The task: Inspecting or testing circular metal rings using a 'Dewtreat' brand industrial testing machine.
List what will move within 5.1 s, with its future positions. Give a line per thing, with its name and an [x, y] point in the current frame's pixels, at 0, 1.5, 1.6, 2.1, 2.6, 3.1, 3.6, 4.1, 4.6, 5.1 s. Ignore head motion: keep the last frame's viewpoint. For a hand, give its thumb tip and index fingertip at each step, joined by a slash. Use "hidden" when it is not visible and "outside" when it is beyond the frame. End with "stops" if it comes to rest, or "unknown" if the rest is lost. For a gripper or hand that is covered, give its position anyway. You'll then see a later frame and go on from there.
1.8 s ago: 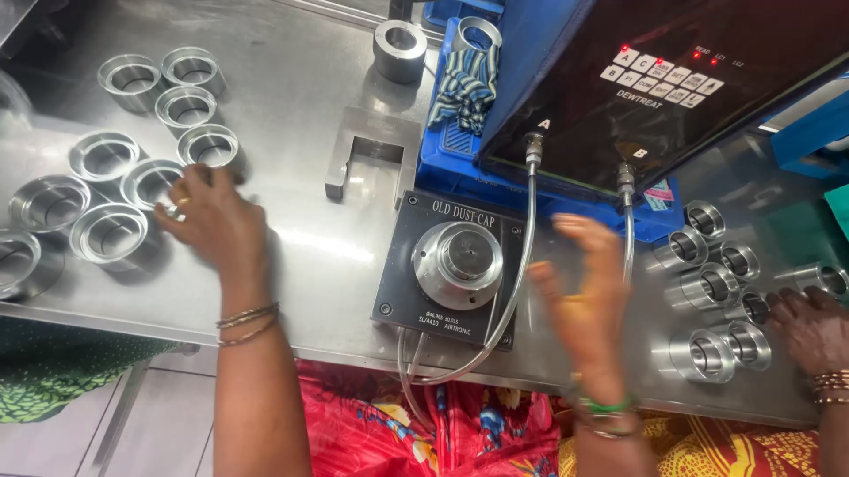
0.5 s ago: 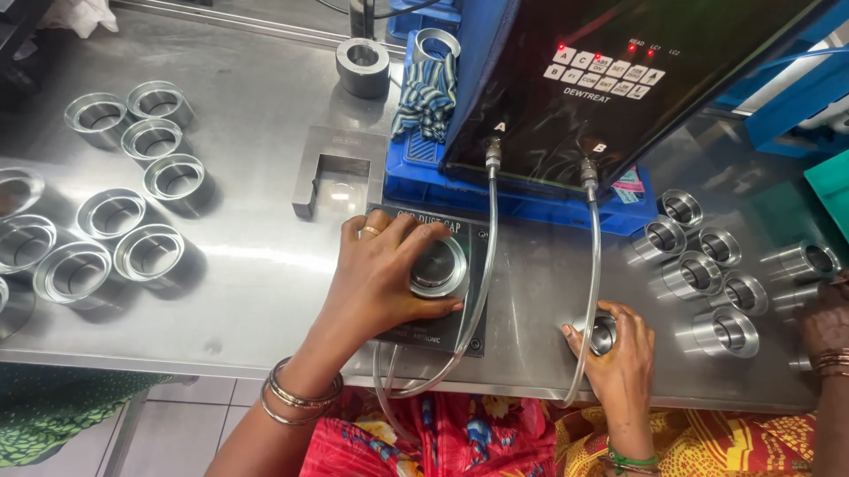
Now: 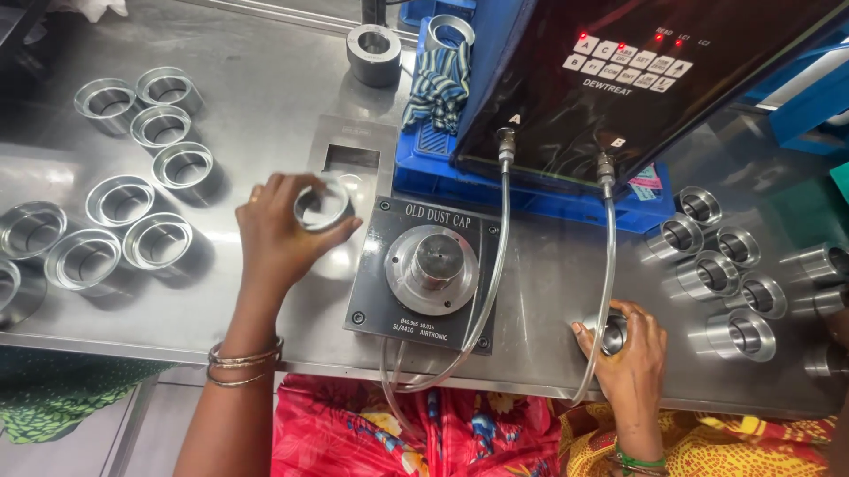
shiny steel ring: [322, 205] [258, 241] [222, 235] [171, 212] stops
shiny steel ring: [610, 334] [654, 318] [628, 295] [435, 259] [434, 256] [440, 265] [439, 262] [440, 257] [312, 249] [342, 202]
shiny steel ring: [712, 273] [712, 273] [712, 273] [712, 273] [712, 273] [659, 283] [622, 306] stops
shiny steel ring: [157, 241] [157, 241] [138, 240] [86, 235] [79, 234] stops
left hand: [361, 224]/[325, 192] [291, 267]/[263, 244] [261, 256]/[224, 254] [210, 232]/[179, 228] [231, 233]/[202, 226] [477, 314]/[454, 232] [436, 320]/[417, 226] [468, 304]/[450, 223] [340, 264]/[313, 234] [353, 240]/[347, 221]
right hand: [574, 329]/[613, 305] [636, 312]/[677, 289] [607, 298]/[657, 259] [398, 283]/[427, 219] [475, 268]/[503, 212] [588, 303]/[613, 292] [585, 305]/[625, 285] [589, 304]/[633, 285] stops

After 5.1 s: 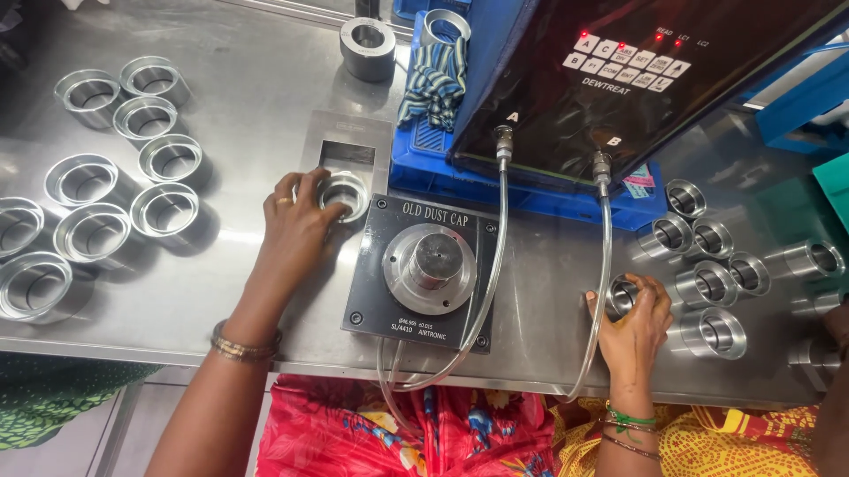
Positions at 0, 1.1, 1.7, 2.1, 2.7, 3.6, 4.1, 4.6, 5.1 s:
shiny steel ring: [165, 209] [87, 207] [135, 201] stops
shiny steel ring: [342, 199] [193, 209] [196, 202] stops
shiny steel ring: [621, 297] [550, 264] [441, 256] [441, 256] [447, 266] [453, 260] stops
shiny steel ring: [711, 284] [711, 284] [711, 284] [711, 284] [679, 293] [652, 301] [541, 305] stops
shiny steel ring: [670, 235] [670, 235] [670, 235] [670, 235] [678, 234] [519, 260] stops
shiny steel ring: [711, 238] [711, 238] [711, 238] [711, 238] hidden hidden [621, 297] [560, 254] [560, 254]
shiny steel ring: hidden hidden hidden hidden hidden hidden [634, 361] [604, 330] [604, 330]
shiny steel ring: [748, 274] [748, 274] [748, 274] [748, 274] [748, 274] [748, 274] [675, 315] [665, 317] [654, 308]
shiny steel ring: [685, 199] [685, 199] [685, 199] [685, 199] [685, 199] [685, 199] [685, 199] [685, 199] [694, 297]
left hand: [354, 238]/[347, 218] [236, 230]/[198, 218] [237, 224]/[198, 211] [442, 310]/[414, 248] [463, 298]/[461, 238] [468, 298]/[467, 241] [467, 298]/[466, 242] [463, 298]/[461, 240] [462, 304]/[453, 228]
right hand: [587, 298]/[629, 277] [515, 289]/[559, 245] [430, 291]/[466, 224] [665, 306]/[712, 297] [673, 223]/[693, 211] [651, 315]/[656, 279] [611, 301]/[610, 278] [709, 317]/[724, 296] [645, 324]/[663, 315]

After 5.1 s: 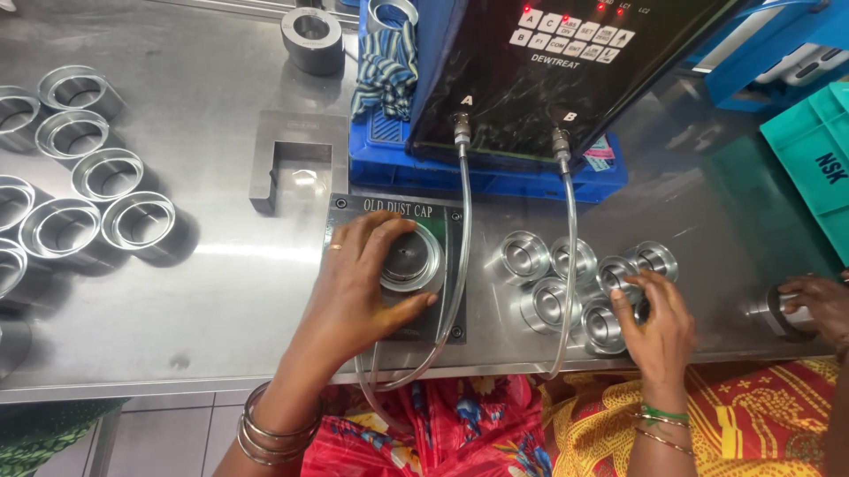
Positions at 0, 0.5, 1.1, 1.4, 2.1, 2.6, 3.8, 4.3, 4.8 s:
shiny steel ring: [138, 220] [138, 220] [138, 220] [138, 220] [138, 220] [131, 221] [40, 219] stops
shiny steel ring: [409, 256] [374, 229] [295, 231] [301, 186] [291, 210] [192, 249] [106, 249] stops
shiny steel ring: hidden hidden [623, 311] [554, 274] [406, 248] [406, 248] [411, 249] [279, 220] [294, 218]
shiny steel ring: [550, 303] [550, 303] [550, 303] [550, 303] [550, 303] [505, 296] [497, 298] [494, 298] [522, 289]
shiny steel ring: [618, 277] [571, 254] stops
shiny steel ring: [653, 262] [612, 244] stops
left hand: [429, 298]/[410, 222] [413, 269]/[380, 205] [322, 262]/[308, 233] [318, 219]/[307, 201] [322, 233]/[295, 215] [228, 265]/[184, 255] [437, 287]/[412, 224] [310, 238]/[275, 219] [321, 247]/[305, 224]
right hand: [612, 294]/[628, 282] [577, 277]/[583, 263] [594, 335]/[620, 286] [520, 297]/[574, 223] [465, 260]/[492, 209] [479, 325]/[497, 294] [469, 321]/[502, 270] [469, 320]/[500, 270] [493, 308]/[537, 254]

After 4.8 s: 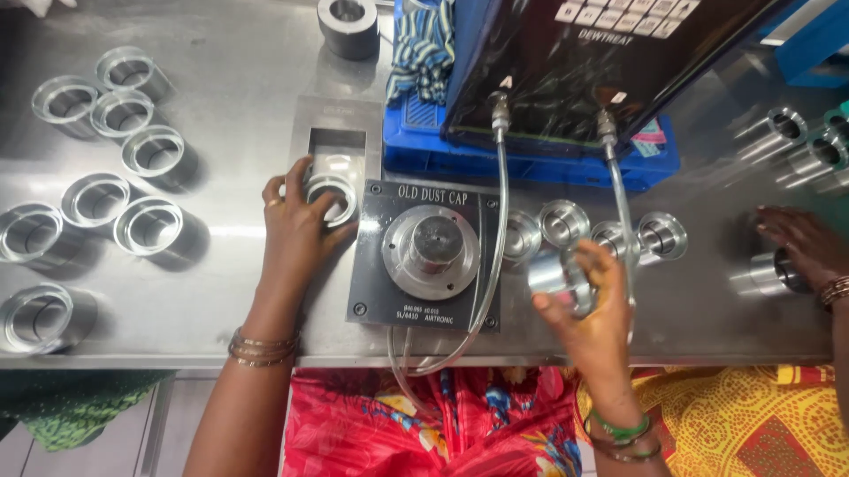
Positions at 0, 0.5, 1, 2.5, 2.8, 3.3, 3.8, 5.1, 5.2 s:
shiny steel ring: [329, 200] [331, 196] [342, 169] [190, 217] stops
shiny steel ring: [560, 278] [438, 232] [443, 239] [446, 241] [450, 241] [324, 214] [334, 184] [298, 221] [259, 224]
shiny steel ring: [519, 235] [518, 234] [518, 233] [521, 287] [520, 289] [516, 288] [523, 261] [432, 239] [432, 239]
shiny steel ring: [562, 224] [562, 224] [562, 224] [562, 224] [562, 224] [562, 224] [562, 224] [524, 289] [523, 291]
left hand: [354, 230]/[339, 206] [357, 239]/[342, 198] [342, 206]/[336, 176] [478, 295]/[459, 215] [476, 281]/[458, 206] [354, 233]/[327, 216] [352, 219]/[344, 198] [328, 241]/[298, 220] [299, 242]/[263, 227]
right hand: [528, 297]/[577, 243] [400, 266]/[432, 187] [506, 280]/[513, 251] [503, 314]/[528, 260] [502, 314]/[526, 261] [501, 312]/[524, 259] [490, 291]/[541, 217] [501, 310]/[526, 262] [499, 312]/[521, 261]

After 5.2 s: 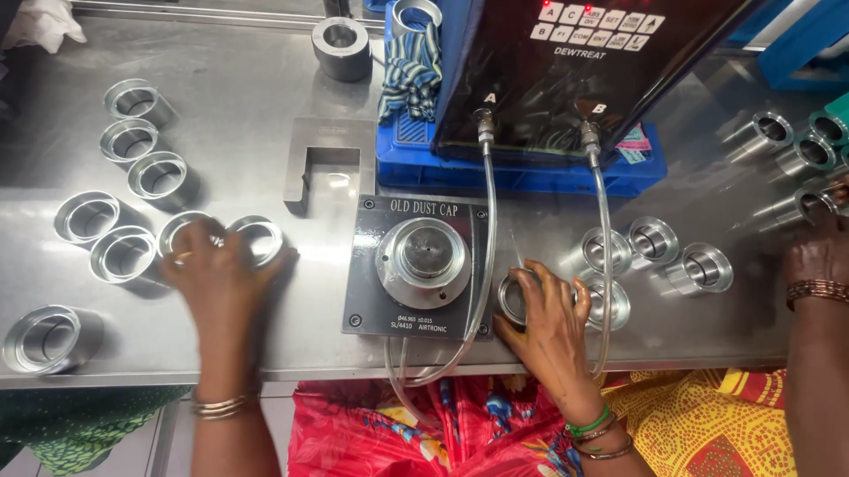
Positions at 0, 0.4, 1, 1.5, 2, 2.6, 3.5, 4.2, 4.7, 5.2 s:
shiny steel ring: [186, 236] [95, 224] [95, 224] [95, 224] [95, 224] [95, 224] [95, 224] [95, 224] [95, 224] hidden
shiny steel ring: [255, 241] [168, 231] [153, 234] [153, 234] [153, 234] [153, 234] [155, 233] [59, 217] stops
shiny steel ring: [427, 249] [427, 249] [428, 250] [403, 218] [306, 238] [322, 182] [236, 249] [81, 246] stops
shiny steel ring: [520, 298] [518, 298] [519, 296] [521, 296] [519, 303] [429, 249] [432, 255] [432, 259] [432, 255] [309, 237]
shiny steel ring: [606, 303] [606, 303] [606, 303] [606, 303] [606, 303] [606, 303] [602, 301] [529, 307] stops
left hand: [296, 257]/[260, 243] [234, 236]/[195, 232] [446, 312]/[435, 230] [449, 260]/[406, 194] [339, 269]/[315, 241] [333, 217]/[319, 194] [276, 269]/[238, 247] [469, 301]/[433, 220] [461, 302]/[438, 228] [339, 254]/[309, 229]
right hand: [496, 320]/[515, 268] [495, 321]/[513, 270] [493, 317]/[522, 264] [495, 317]/[523, 263] [491, 318]/[525, 268] [383, 281]/[409, 208] [539, 337]/[554, 309] [498, 327]/[534, 273] stops

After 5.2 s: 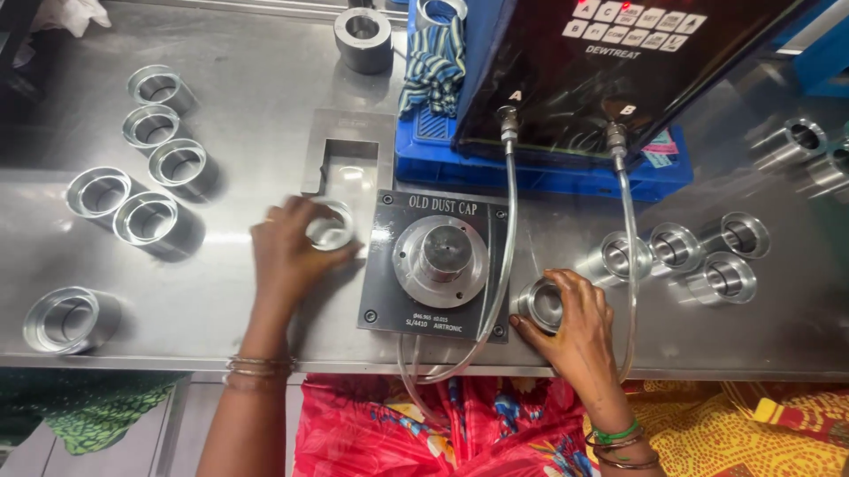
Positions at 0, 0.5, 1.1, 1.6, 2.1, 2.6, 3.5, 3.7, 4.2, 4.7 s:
shiny steel ring: [329, 225] [348, 171] [348, 170] [266, 242] [137, 237] stops
shiny steel ring: [544, 303] [543, 305] [550, 284] [432, 249] [447, 250] [447, 251] [338, 242] [346, 222] [349, 187] [351, 178]
shiny steel ring: [622, 254] [622, 254] [622, 254] [622, 254] [613, 259] [563, 285] [463, 252] [444, 247] [436, 223] [445, 223]
left hand: [358, 244]/[330, 217] [359, 210]/[346, 188] [377, 207]/[354, 195] [302, 258]/[275, 254] [308, 232]/[268, 207] [473, 307]/[465, 218] [361, 268]/[343, 242] [365, 252]/[350, 230] [364, 224]/[355, 201] [366, 218]/[349, 193]
right hand: [515, 322]/[548, 271] [512, 321]/[551, 272] [514, 307]/[561, 242] [396, 285]/[423, 211] [548, 298]/[584, 261] [526, 301]/[575, 254] [434, 282]/[473, 202] [407, 276]/[434, 208] [406, 262]/[427, 192] [570, 260]/[610, 232]

